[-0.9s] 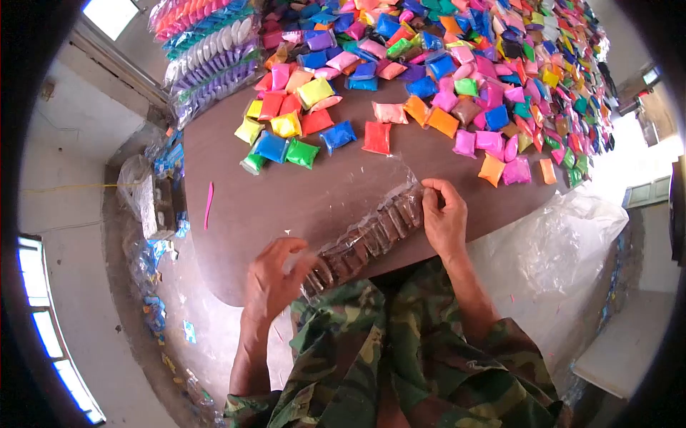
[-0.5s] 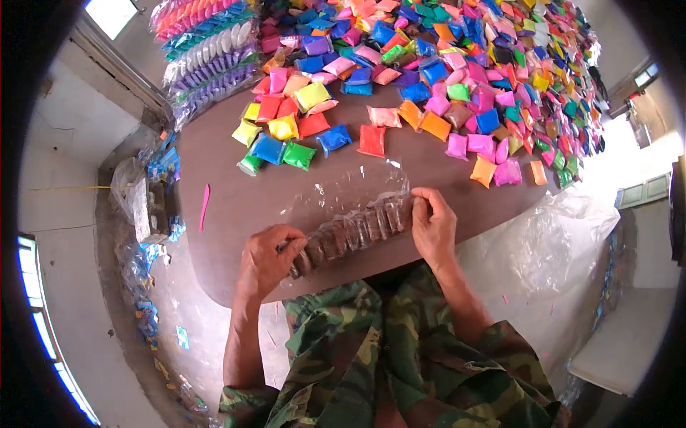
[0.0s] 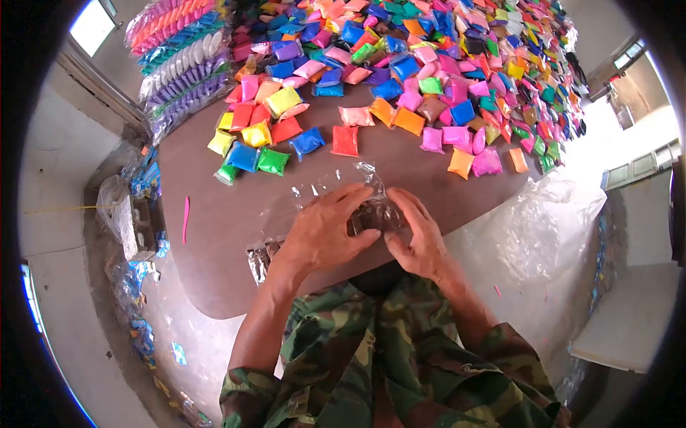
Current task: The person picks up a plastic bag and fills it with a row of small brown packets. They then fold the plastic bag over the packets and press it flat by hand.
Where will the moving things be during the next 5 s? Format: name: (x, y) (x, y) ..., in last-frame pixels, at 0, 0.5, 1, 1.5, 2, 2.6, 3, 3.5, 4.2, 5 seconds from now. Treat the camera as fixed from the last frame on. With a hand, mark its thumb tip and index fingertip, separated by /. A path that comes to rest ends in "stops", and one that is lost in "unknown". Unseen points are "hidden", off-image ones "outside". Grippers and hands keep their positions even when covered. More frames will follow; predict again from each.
clear plastic bag of brown packets: (327, 230) (329, 231) (321, 236) (320, 241) (321, 243) (319, 246) stops
left hand: (372, 231)/(365, 193) (370, 230)/(369, 208) (353, 225)/(350, 208) (279, 245)/(278, 239) (276, 245)/(276, 237) (273, 241)/(269, 232) (250, 242)/(247, 228) (254, 255)/(250, 239) (245, 254)/(247, 245) (251, 281)/(252, 263)
right hand: (392, 232)/(393, 194) (390, 243)/(387, 201) (369, 234)/(364, 202) (360, 229)/(359, 216) (307, 247)/(306, 237) (297, 237)/(300, 234) (296, 236)/(298, 232) (298, 239)/(298, 232) (304, 238)/(294, 222) (307, 244)/(299, 243)

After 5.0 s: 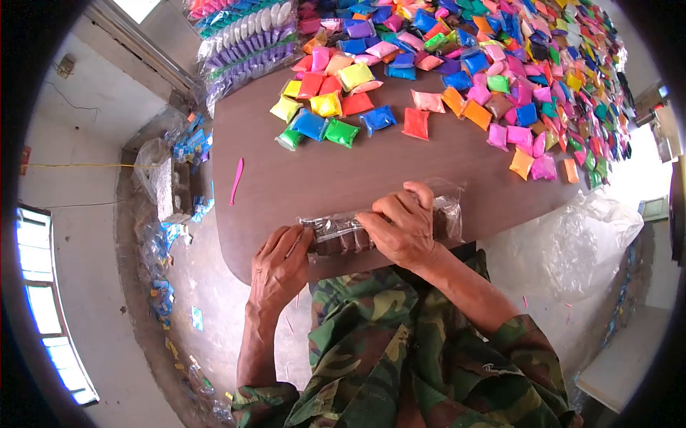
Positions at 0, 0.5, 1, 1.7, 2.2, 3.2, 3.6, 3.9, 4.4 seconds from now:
left hand: (303, 251)/(307, 232) (344, 261)/(325, 219) (341, 258)/(333, 234) (335, 256)/(330, 234) (328, 258)/(331, 234) (346, 262)/(326, 238) (415, 263)/(416, 233) (368, 266)/(369, 241) (336, 269)/(320, 233)
right hand: (370, 219)/(365, 216) (370, 225)/(368, 225) (370, 222)/(372, 224) (435, 228)/(425, 222) (440, 228)/(444, 222) (437, 244)/(446, 225) stops

